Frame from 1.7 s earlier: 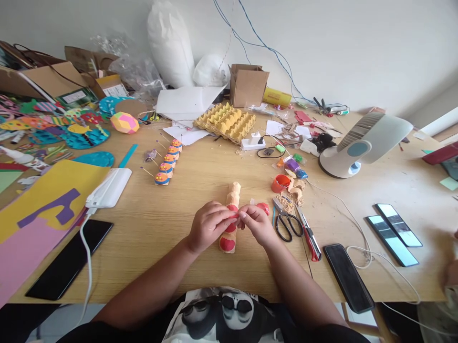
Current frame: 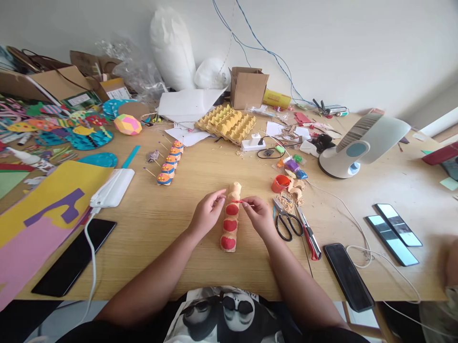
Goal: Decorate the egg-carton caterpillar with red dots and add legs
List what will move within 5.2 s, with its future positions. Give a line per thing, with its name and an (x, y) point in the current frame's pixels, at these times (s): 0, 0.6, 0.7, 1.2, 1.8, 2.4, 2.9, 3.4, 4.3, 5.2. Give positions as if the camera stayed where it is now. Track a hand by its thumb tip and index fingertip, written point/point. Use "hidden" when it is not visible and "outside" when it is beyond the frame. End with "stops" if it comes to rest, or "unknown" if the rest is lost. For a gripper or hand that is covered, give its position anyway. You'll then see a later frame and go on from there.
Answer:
peach egg-carton caterpillar with red dots: (231, 216) (234, 219) (236, 221) (234, 226) (231, 229) (233, 230) (230, 232) (229, 234) (231, 240) (232, 237)

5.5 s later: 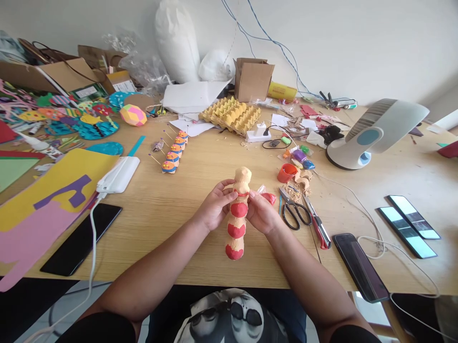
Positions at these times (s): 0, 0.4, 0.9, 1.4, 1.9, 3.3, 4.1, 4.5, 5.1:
right hand: (248, 191)/(242, 194) (245, 193)/(243, 198) (244, 194)/(242, 197) (243, 193)/(245, 200) (244, 193)/(247, 203) (246, 192)/(242, 197) stops

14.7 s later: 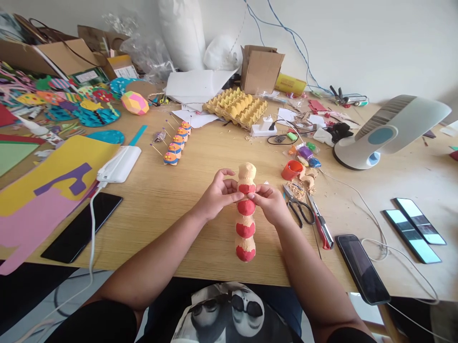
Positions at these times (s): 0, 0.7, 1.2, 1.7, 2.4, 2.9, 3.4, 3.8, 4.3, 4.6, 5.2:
small piece of red clay: (247, 189) (247, 195) (249, 197) (250, 197) (244, 194) stops
right hand: (246, 194)/(248, 195) (250, 191)/(252, 199) (252, 188)/(256, 200) (255, 187)/(255, 197) (250, 192)/(248, 196) (248, 192)/(247, 198) (246, 191)/(245, 195) (244, 192)/(242, 196) (247, 191)/(245, 196) (248, 191)/(246, 196) (251, 190)/(247, 196)

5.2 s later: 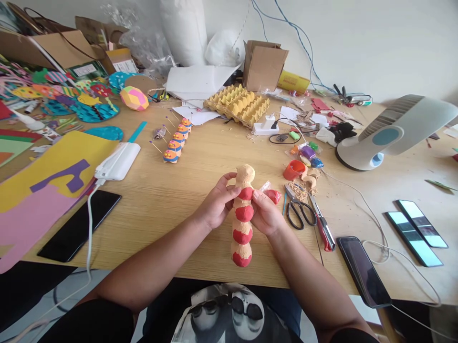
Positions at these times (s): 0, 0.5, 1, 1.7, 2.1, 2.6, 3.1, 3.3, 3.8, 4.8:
left hand: (240, 187)/(237, 176) (240, 187)/(235, 177) (243, 190)/(235, 177) (240, 186)/(237, 177) (240, 184)/(238, 177) (245, 190)/(234, 175) (246, 193)/(234, 176) (246, 192)/(236, 176) (247, 194)/(234, 175) (245, 190)/(236, 176)

